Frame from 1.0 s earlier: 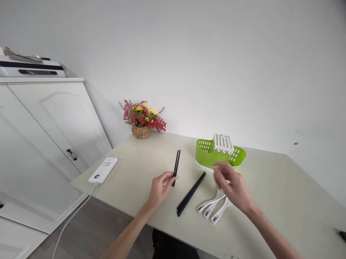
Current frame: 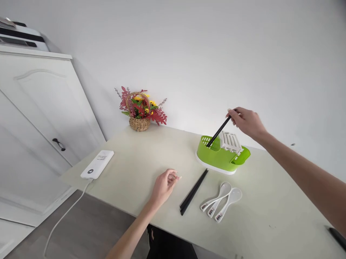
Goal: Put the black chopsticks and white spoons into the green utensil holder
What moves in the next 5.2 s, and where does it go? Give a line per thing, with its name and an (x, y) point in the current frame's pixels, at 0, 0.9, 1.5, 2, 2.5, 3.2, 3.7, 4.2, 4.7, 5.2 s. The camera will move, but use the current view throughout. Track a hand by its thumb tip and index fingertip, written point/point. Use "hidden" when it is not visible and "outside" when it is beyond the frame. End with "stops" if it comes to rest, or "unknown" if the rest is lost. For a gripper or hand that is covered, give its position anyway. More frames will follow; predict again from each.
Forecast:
pair of black chopsticks: (221, 129) (216, 134) stops
pair of black chopsticks: (194, 191) (194, 191) (192, 183) (186, 179) (180, 183) (180, 179) (196, 175) (200, 185) (207, 167) (214, 134)
pair of black chopsticks: (194, 193) (194, 193) (193, 184) (187, 180) (181, 184) (181, 178) (181, 183) stops
left hand: (180, 177)/(178, 175) (194, 189)/(187, 189) (190, 190)/(190, 194) (183, 187)/(185, 188) (174, 186)/(177, 185) (175, 184)/(176, 185) (200, 185)/(197, 187) (199, 198)/(197, 199) (188, 195)/(185, 188) (178, 184)/(178, 189)
right hand: (228, 110)/(228, 119) (242, 178)/(237, 171) (258, 209)/(253, 202) (257, 209)/(253, 202) (256, 209)/(253, 203) (255, 210)/(252, 204) (226, 178)/(221, 170) (206, 175)/(206, 183) (225, 146)/(223, 154) (214, 119)/(215, 125)

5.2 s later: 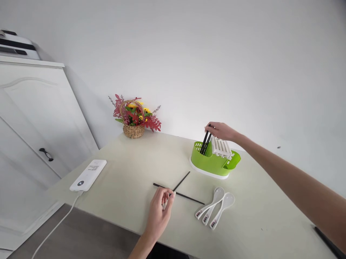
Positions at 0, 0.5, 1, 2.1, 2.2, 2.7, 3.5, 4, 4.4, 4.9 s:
pair of black chopsticks: (176, 191) (177, 190) (185, 176) (219, 128) (210, 138) (205, 139) stops
white spoon: (223, 209) (223, 209) (223, 209) (223, 209) (223, 209) (223, 209) (225, 210) (237, 136) (205, 146) (207, 153)
left hand: (173, 193)/(173, 198) (176, 195)/(174, 187) (177, 186)/(176, 191) (188, 194)/(185, 193) (187, 194)/(185, 195) (187, 193)/(185, 198) (189, 193)/(187, 197) (189, 192)/(186, 199) stops
right hand: (206, 127)/(207, 132) (216, 139)/(213, 134) (214, 177)/(210, 175) (228, 113)/(226, 121) (214, 119)/(214, 127) (218, 127)/(216, 128) (239, 196)/(241, 207) (253, 137)/(247, 136) (214, 146)/(207, 146) (213, 153)/(208, 151)

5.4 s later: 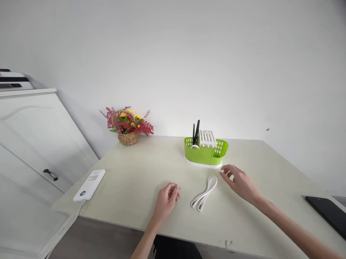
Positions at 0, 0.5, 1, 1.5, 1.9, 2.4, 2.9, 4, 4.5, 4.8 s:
white spoon: (207, 194) (207, 194) (210, 195) (213, 136) (187, 137) (186, 145) stops
white spoon: (204, 193) (204, 193) (204, 193) (204, 193) (204, 193) (204, 193) (204, 193) (182, 175) (180, 130) (184, 139)
left hand: (179, 187)/(180, 193) (180, 187)/(181, 193) (180, 187)/(181, 192) (180, 187)/(181, 193) (179, 188)/(180, 196) (178, 189)/(179, 198) (179, 188)/(180, 196) (172, 168)/(175, 172) (174, 127)/(174, 127) (179, 136)/(183, 137)
right hand: (221, 173)/(222, 172) (212, 180)/(214, 180) (215, 178)/(217, 185) (227, 128)/(229, 133) (191, 133)/(192, 136) (190, 147)/(187, 148) (208, 170)/(207, 167) (186, 185)/(191, 192) (219, 187)/(218, 187) (219, 183)/(218, 187)

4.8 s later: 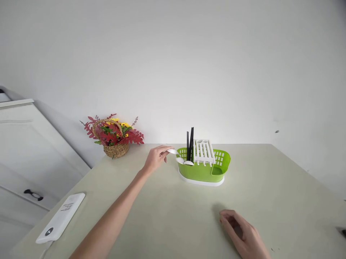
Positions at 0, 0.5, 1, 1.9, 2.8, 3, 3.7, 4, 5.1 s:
green utensil holder: (202, 167) (202, 167) (203, 167) (235, 159) (237, 161) (237, 161) (237, 161) (237, 161) (234, 159)
white spoon: (177, 153) (193, 171) stops
left hand: (170, 151)/(175, 151) (169, 161)/(172, 153) (163, 197)/(166, 196) stops
right hand: (222, 218)/(221, 220) (224, 218)/(221, 213) (211, 185)/(212, 173) (244, 175)/(254, 164) (224, 202)/(227, 188) (224, 203)/(228, 189) (225, 205)/(228, 190) (225, 205)/(228, 190) (242, 178)/(254, 164)

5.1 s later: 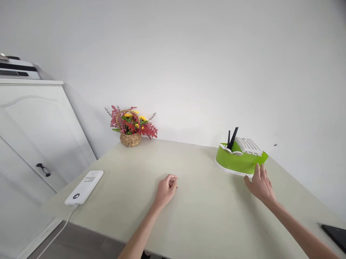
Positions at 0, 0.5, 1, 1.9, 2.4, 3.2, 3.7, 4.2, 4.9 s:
green utensil holder: (239, 159) (227, 160) (203, 165) (205, 167) stops
pair of black chopsticks: (233, 139) (233, 139) (233, 139) (201, 137) (147, 166) (134, 187) (131, 189) (134, 191) (134, 191)
pair of black chopsticks: (232, 140) (232, 140) (232, 140) (202, 137) (149, 166) (133, 187) (129, 190) (132, 192) (132, 192)
pair of black chopsticks: (229, 140) (229, 140) (229, 140) (199, 138) (144, 169) (139, 188) stops
left hand: (177, 181)/(179, 181) (178, 181)/(180, 180) (173, 168)/(173, 169) (189, 122)/(190, 128) (154, 144)/(149, 147) (148, 174)/(146, 173) (146, 173)/(143, 172) (148, 173)/(143, 172) (149, 169)/(142, 170)
right hand: (244, 175)/(256, 165) (233, 178)/(237, 165) (216, 187)/(213, 169) (237, 207)/(233, 193) (236, 210)/(232, 197) (236, 211)/(231, 201) stops

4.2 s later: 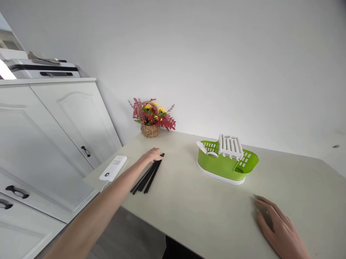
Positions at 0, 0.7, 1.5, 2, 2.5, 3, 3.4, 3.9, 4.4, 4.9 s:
white spoon: (212, 154) (212, 154) (212, 154) (212, 151) (213, 152) (216, 151) (214, 139) (184, 138) (169, 164) (169, 168)
white spoon: (203, 150) (203, 150) (203, 150) hidden hidden hidden (212, 142) (181, 149) (164, 170) (164, 176)
white spoon: (201, 145) (201, 145) hidden hidden hidden hidden (210, 142) (180, 149) (163, 170) (163, 175)
left hand: (164, 161)/(159, 160) (166, 157)/(159, 158) (220, 159)/(214, 147) (222, 159)/(212, 153) (223, 159)/(215, 157) (226, 158)/(215, 153) (225, 135)/(214, 137) (187, 127)/(182, 135) (176, 157)/(169, 160) (176, 161)/(169, 164)

